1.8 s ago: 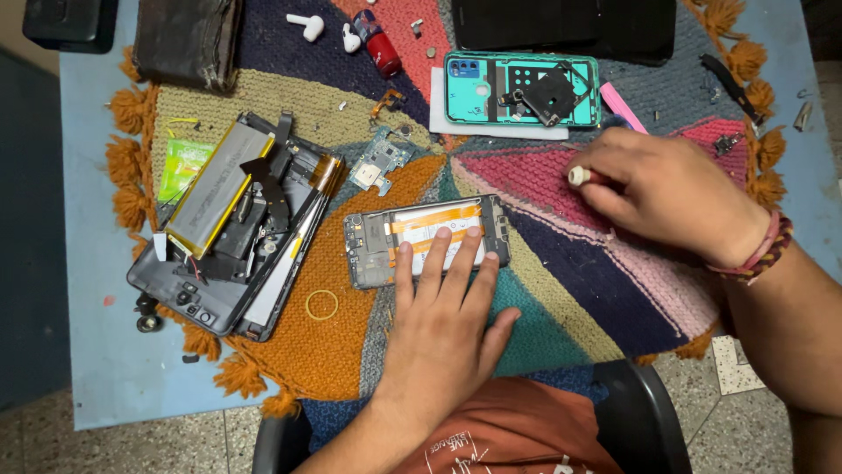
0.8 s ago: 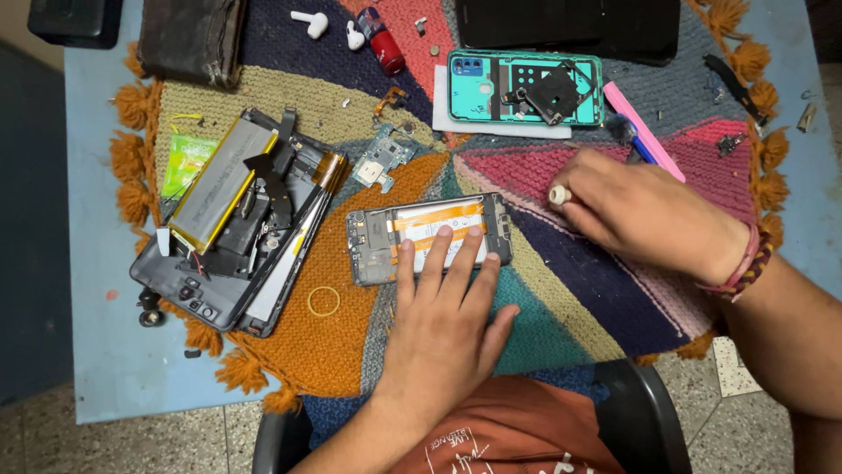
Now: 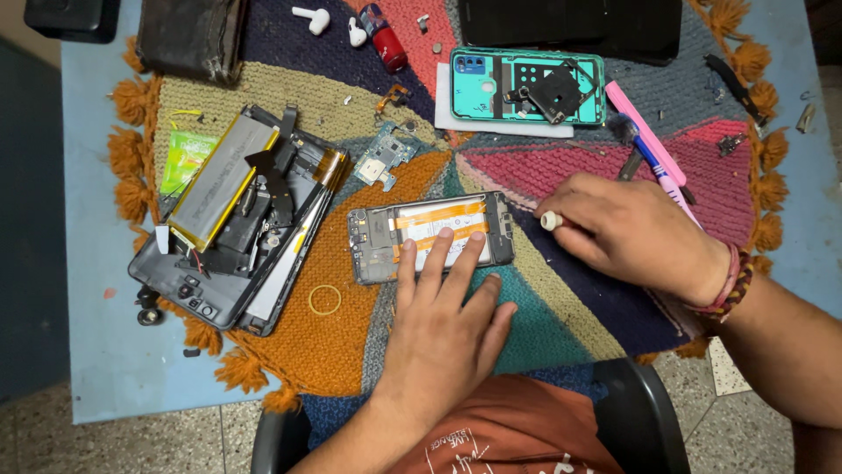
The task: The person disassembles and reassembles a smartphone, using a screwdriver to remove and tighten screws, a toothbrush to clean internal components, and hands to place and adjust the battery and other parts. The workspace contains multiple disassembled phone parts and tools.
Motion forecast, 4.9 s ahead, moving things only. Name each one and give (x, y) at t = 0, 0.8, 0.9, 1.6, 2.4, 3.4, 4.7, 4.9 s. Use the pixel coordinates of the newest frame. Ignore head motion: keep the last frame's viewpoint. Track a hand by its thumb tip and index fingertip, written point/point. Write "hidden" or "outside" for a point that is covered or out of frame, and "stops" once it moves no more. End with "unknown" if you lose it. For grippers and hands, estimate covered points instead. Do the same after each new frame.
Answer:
red screwdriver with white cap: (558, 224) (546, 243) (548, 245) (537, 271) (595, 230) (566, 246) (540, 246) (536, 246)
right hand: (555, 235)/(544, 216) (536, 257)/(535, 238) (537, 258)/(535, 239) (530, 279)/(516, 256) (573, 249)/(554, 220) (559, 262)/(555, 230) (528, 273)/(542, 245) (537, 273)/(540, 242)

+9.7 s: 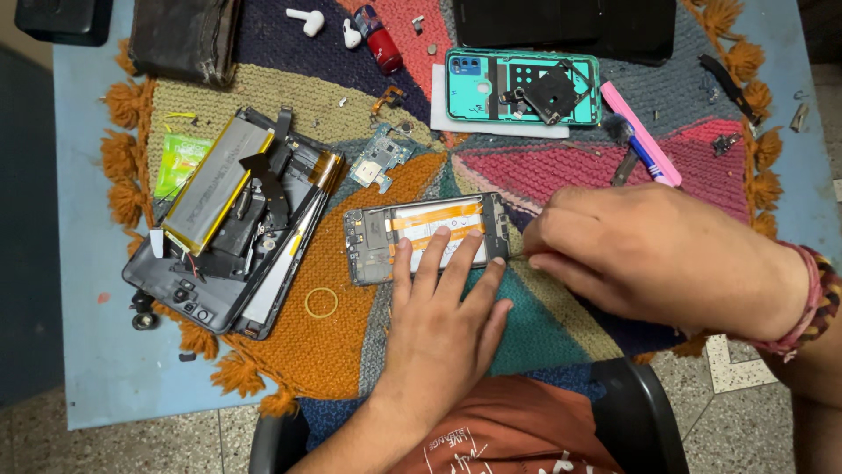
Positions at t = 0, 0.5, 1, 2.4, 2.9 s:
red screwdriver with white cap: (534, 255) (636, 203) (588, 194) (492, 160) (487, 167)
left hand: (507, 310)/(498, 264) (506, 310)/(498, 266) (477, 308)/(460, 260) (405, 320)/(380, 275) (405, 320)/(379, 276)
right hand: (543, 275)/(539, 249) (615, 213)/(628, 127) (574, 205)/(558, 166) (493, 168)/(489, 155) (489, 175)/(481, 159)

